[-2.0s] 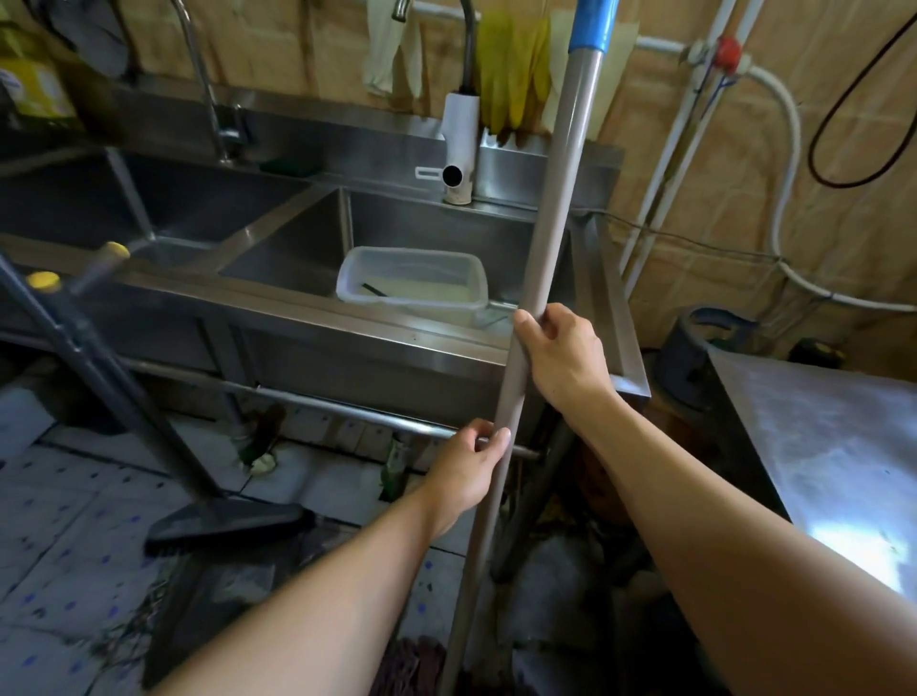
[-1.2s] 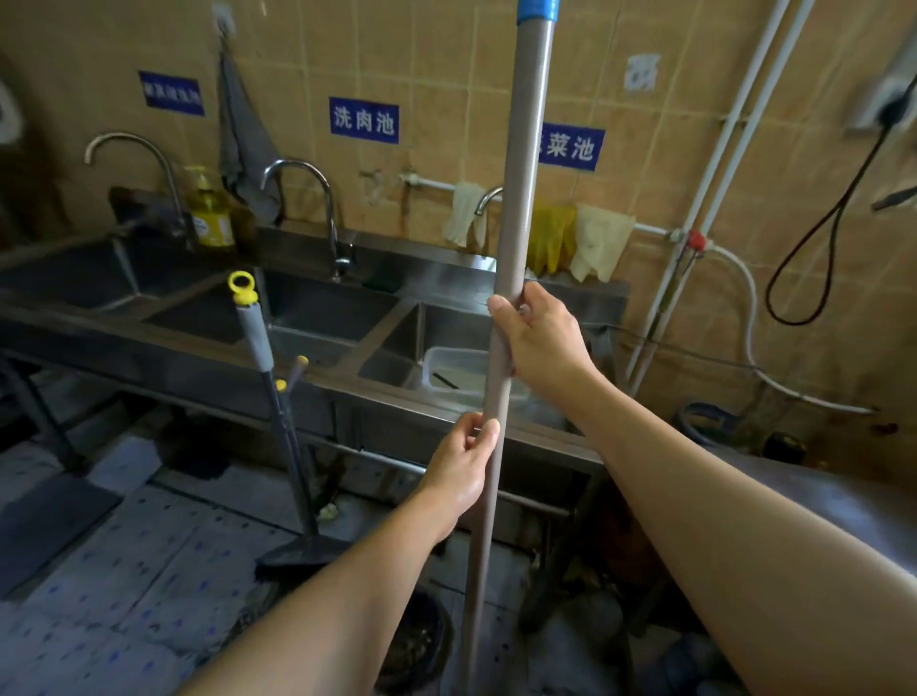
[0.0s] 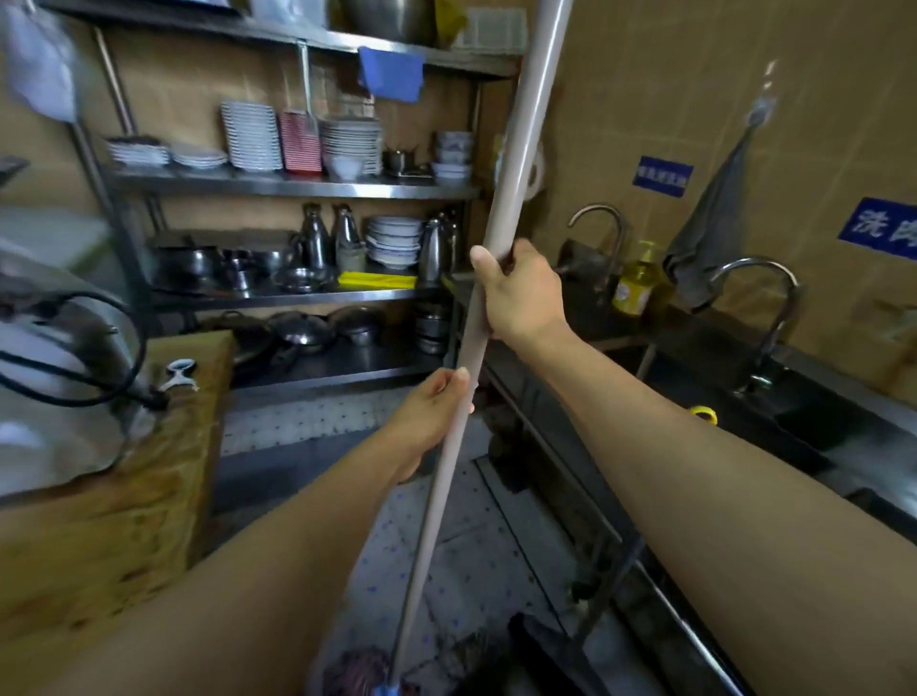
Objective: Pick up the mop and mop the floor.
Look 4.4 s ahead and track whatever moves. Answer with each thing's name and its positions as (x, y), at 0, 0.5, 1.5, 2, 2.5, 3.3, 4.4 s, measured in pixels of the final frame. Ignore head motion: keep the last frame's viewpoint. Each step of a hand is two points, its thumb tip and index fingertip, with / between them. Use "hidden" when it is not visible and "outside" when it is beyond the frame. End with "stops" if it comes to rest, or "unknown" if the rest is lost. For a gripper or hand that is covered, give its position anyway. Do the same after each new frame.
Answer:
string mop with grey pole and blue grip: (468, 366) (424, 307) (361, 224) (356, 213) (362, 258) (365, 297) (363, 381)
left hand: (465, 366)/(479, 386) (423, 309)/(433, 327) (358, 228)/(369, 241) (352, 221)/(361, 229) (363, 261)/(366, 276) (355, 307)/(358, 317) (357, 394)/(361, 387)
right hand: (470, 239)/(487, 263) (426, 208)/(439, 226) (359, 161)/(369, 174) (361, 167)/(370, 173) (369, 229)/(375, 233) (370, 277)/(373, 278) (367, 373)/(366, 378)

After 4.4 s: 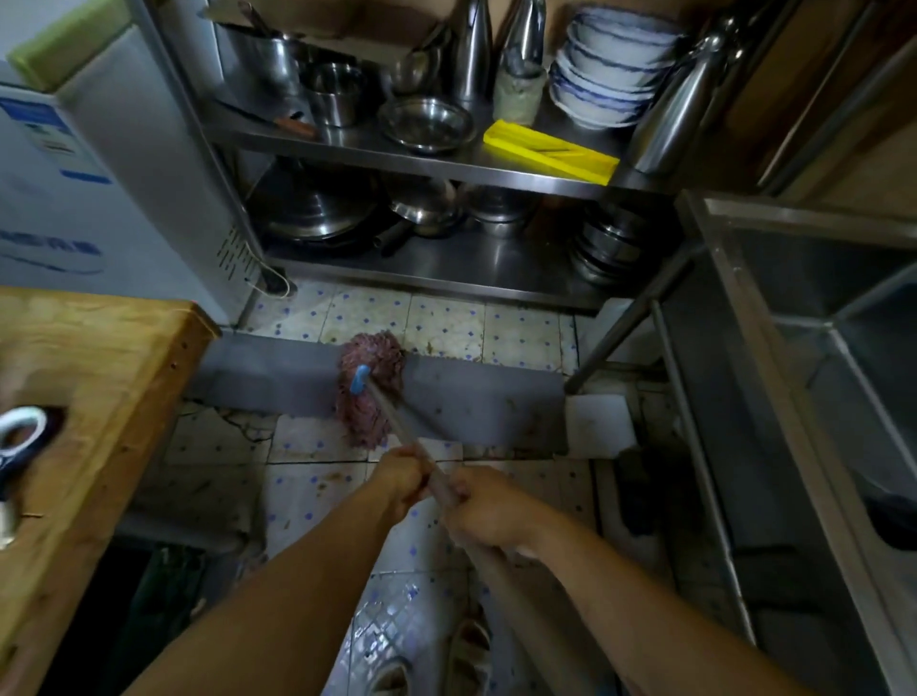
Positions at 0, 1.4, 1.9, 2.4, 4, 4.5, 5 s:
string mop with grey pole and blue grip: (436, 481) (453, 465) (427, 494) (453, 512) (565, 531) (586, 592) outside
left hand: (425, 473)/(436, 464) (454, 446)/(456, 455) (432, 463)/(434, 481) (458, 482)/(458, 492) (575, 513)/(562, 513) unknown
right hand: (438, 517)/(436, 509) (455, 486)/(445, 479) (432, 512)/(423, 517) (461, 524)/(451, 521) (561, 546)/(557, 545) (581, 596)/(575, 595) outside

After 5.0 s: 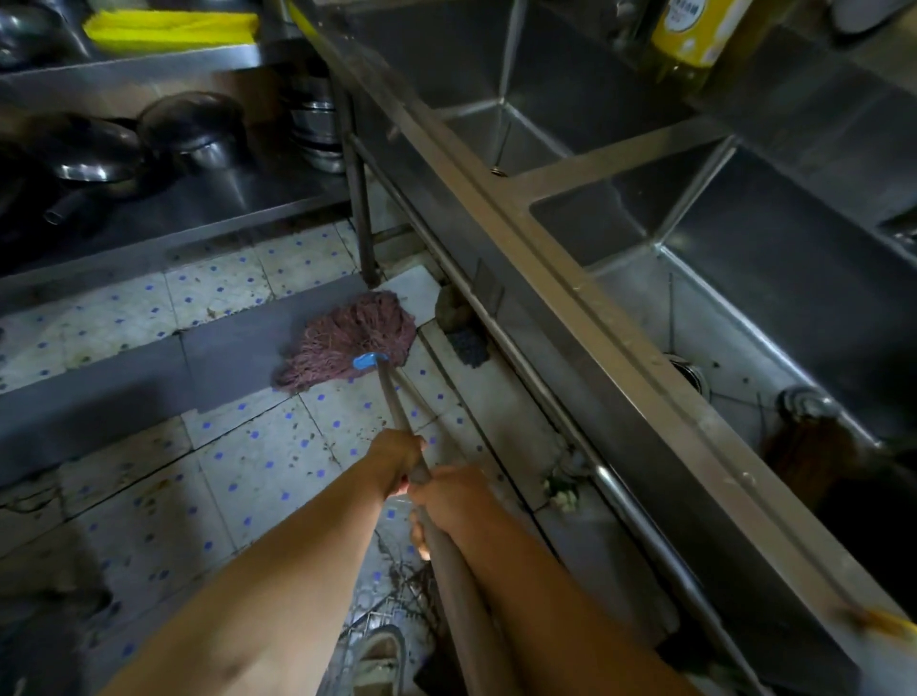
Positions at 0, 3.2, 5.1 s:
string mop with grey pole and blue grip: (418, 471) outside (50, 597)
left hand: (428, 446)/(421, 450) outside (63, 548)/(88, 545)
right hand: (406, 489)/(408, 496) outside outside/(16, 623)

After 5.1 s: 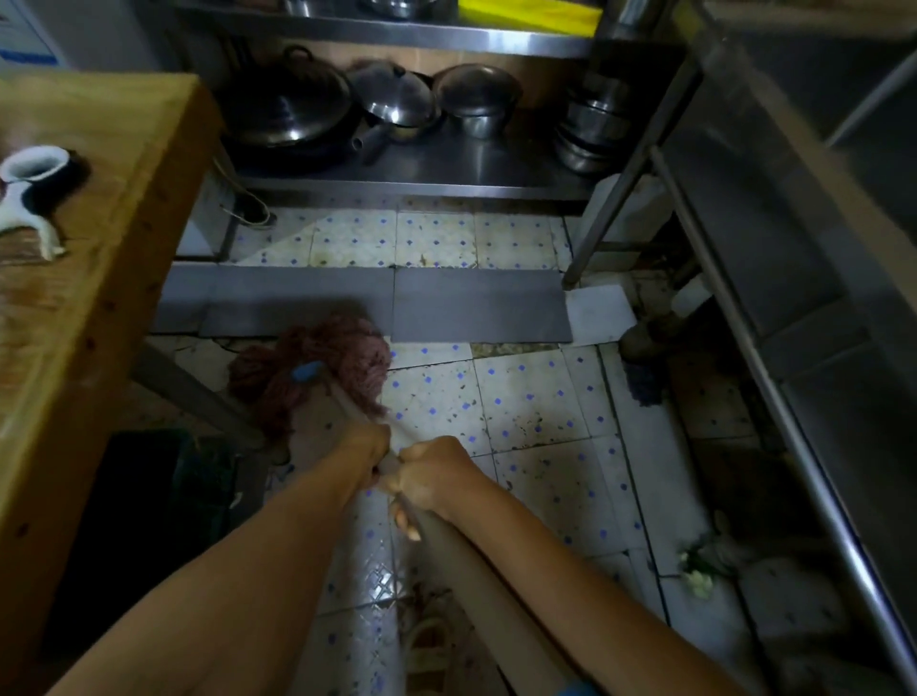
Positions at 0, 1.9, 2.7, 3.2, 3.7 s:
string mop with grey pole and blue grip: (388, 462) (386, 534) (471, 480) (434, 343) (397, 298)
left hand: (386, 425)/(394, 430) (378, 493)/(392, 502) (466, 440)/(456, 449) (431, 331)/(434, 333) (399, 275)/(399, 285)
right hand: (385, 489)/(384, 474) (377, 558)/(389, 528) (473, 505)/(474, 482) (433, 349)/(441, 354) (397, 282)/(403, 294)

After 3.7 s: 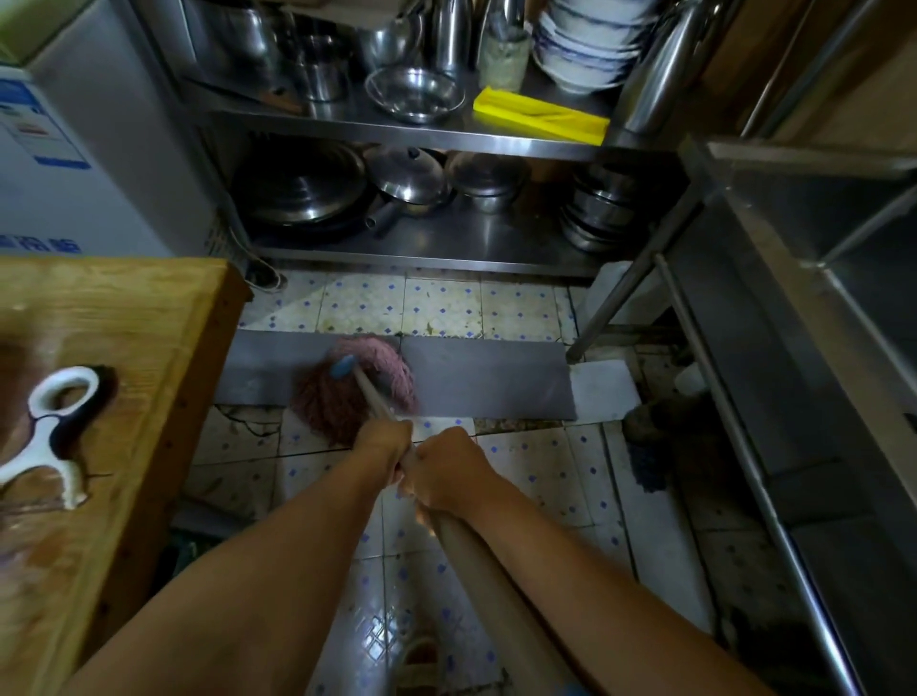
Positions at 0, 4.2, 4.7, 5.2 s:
string mop with grey pole and blue grip: (407, 459) hidden (569, 357) (641, 355)

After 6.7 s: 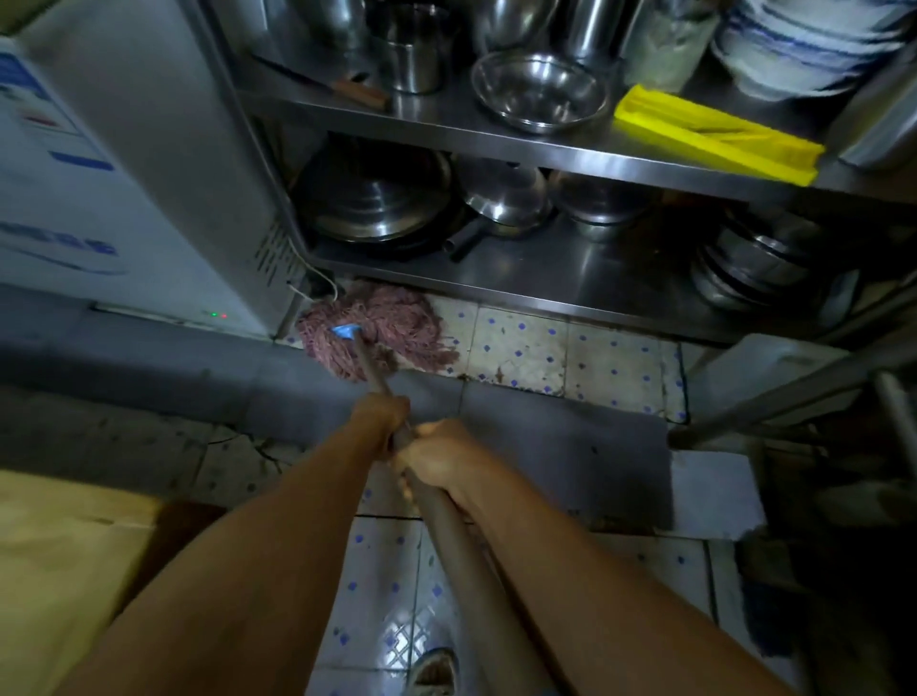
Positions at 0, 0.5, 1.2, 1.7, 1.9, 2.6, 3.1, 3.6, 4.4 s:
string mop with grey pole and blue grip: (403, 435) (457, 480) (695, 589) (567, 536) (501, 519) (469, 493) (585, 550) (457, 498) (417, 406)
left hand: (407, 401)/(393, 407) (450, 437)/(454, 458) (687, 540)/(670, 540) (557, 495)/(536, 491) (498, 478)/(483, 477) (459, 456)/(449, 462) (572, 502)/(554, 503) (449, 458)/(440, 461) (419, 377)/(400, 384)
right hand: (394, 468)/(390, 460) (450, 506)/(454, 519) (726, 608)/(703, 606) (568, 582)/(568, 589) (502, 553)/(496, 550) (456, 521)/(457, 528) (606, 569)/(585, 577) (456, 531)/(455, 522) (417, 430)/(418, 434)

